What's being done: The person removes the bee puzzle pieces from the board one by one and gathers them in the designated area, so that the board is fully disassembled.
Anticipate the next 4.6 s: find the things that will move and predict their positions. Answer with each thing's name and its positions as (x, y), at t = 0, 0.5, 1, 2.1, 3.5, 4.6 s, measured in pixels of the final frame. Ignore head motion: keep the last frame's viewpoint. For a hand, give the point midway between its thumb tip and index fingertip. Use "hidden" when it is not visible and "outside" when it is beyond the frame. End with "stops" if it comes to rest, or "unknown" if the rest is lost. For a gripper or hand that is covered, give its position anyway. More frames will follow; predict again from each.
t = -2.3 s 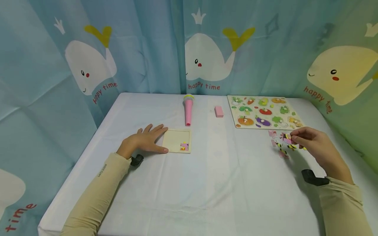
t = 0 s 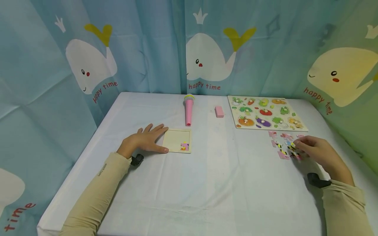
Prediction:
right hand: (303, 142) (287, 136) (265, 134) (218, 137) (191, 144) (191, 145)

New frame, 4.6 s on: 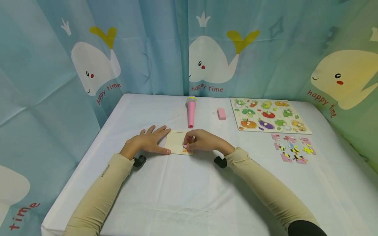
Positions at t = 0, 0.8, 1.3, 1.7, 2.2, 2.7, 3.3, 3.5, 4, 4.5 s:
pink puzzle piece with orange and yellow pattern: (186, 149) (186, 148) (186, 147) (187, 147) (194, 144) (202, 142) (211, 142) (215, 141) (230, 140) (248, 140)
right hand: (194, 147) (194, 145) (194, 145) (196, 144) (203, 141) (211, 140) (220, 139) (224, 138) (238, 137) (256, 136)

